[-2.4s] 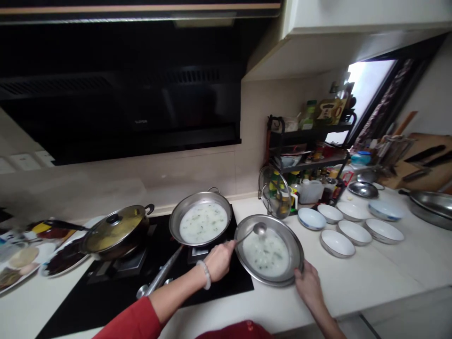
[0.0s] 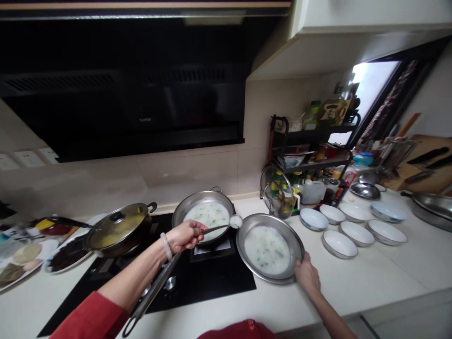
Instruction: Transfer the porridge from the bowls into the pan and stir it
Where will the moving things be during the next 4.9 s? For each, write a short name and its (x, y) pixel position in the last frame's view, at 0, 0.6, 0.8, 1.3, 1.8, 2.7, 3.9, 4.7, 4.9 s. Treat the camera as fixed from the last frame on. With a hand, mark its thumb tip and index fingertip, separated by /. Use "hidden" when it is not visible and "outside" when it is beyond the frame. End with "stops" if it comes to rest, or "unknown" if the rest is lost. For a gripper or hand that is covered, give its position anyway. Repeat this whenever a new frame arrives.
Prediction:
metal ladle: (220, 227) (253, 246) (247, 239) (200, 224) (204, 227) (202, 229) stops
left hand: (207, 232)/(206, 230) (235, 266)/(244, 256) (233, 255)/(238, 250) (194, 233)/(196, 233) (198, 232)/(195, 233) stops

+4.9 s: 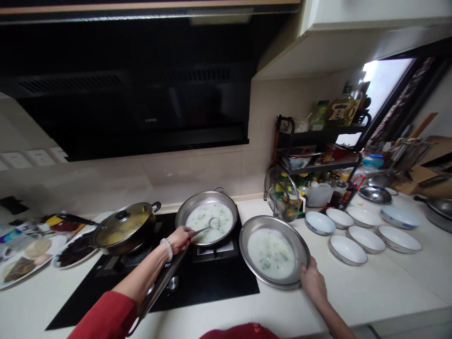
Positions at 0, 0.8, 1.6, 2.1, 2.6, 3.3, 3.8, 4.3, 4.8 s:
metal ladle: (203, 230) (203, 229) (205, 228) (225, 225) (254, 249) (208, 221) (216, 226) (210, 225) (207, 228)
left hand: (200, 233)/(195, 233) (195, 234)/(192, 232) (195, 234)/(194, 231) (214, 231)/(213, 228) (241, 271)/(249, 263) (201, 232)/(203, 231) (211, 230)/(209, 230) (203, 230)/(200, 228) (204, 229)/(199, 231)

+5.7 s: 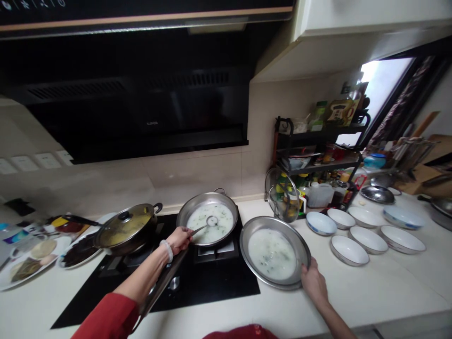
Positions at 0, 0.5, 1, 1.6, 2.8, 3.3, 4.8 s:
metal ladle: (201, 228) (201, 226) (198, 228) (200, 227) (252, 242) (224, 220) (204, 230)
left hand: (195, 232)/(193, 232) (193, 232)/(191, 231) (195, 231)/(190, 234) (193, 232)/(190, 231) (236, 267)/(245, 255) (213, 231)/(216, 230) (195, 236)/(193, 235)

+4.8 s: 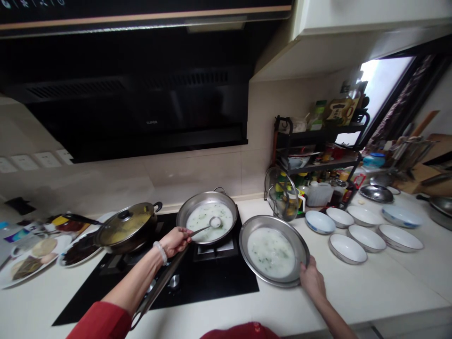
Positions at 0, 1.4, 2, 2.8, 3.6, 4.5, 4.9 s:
metal ladle: (203, 229) hidden (205, 219) (199, 229) (205, 228) (224, 225) (232, 224)

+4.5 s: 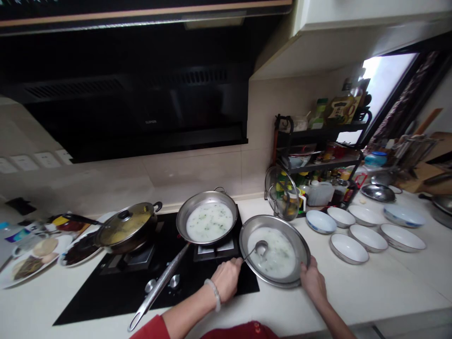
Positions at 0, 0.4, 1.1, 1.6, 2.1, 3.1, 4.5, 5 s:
metal ladle: (224, 225) (232, 224) (212, 232) (209, 231) (212, 226) (248, 242) (207, 229) (206, 229)

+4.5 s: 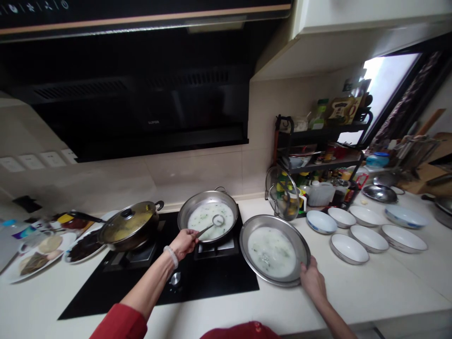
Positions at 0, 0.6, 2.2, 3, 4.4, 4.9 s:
metal ladle: (208, 228) (207, 227) (252, 246) (195, 226) (210, 225) (243, 240)
left hand: (204, 232)/(200, 234) (202, 232)/(198, 232) (236, 272)/(245, 260) (185, 235)/(190, 235) (201, 233)/(200, 232) (230, 246)/(229, 247)

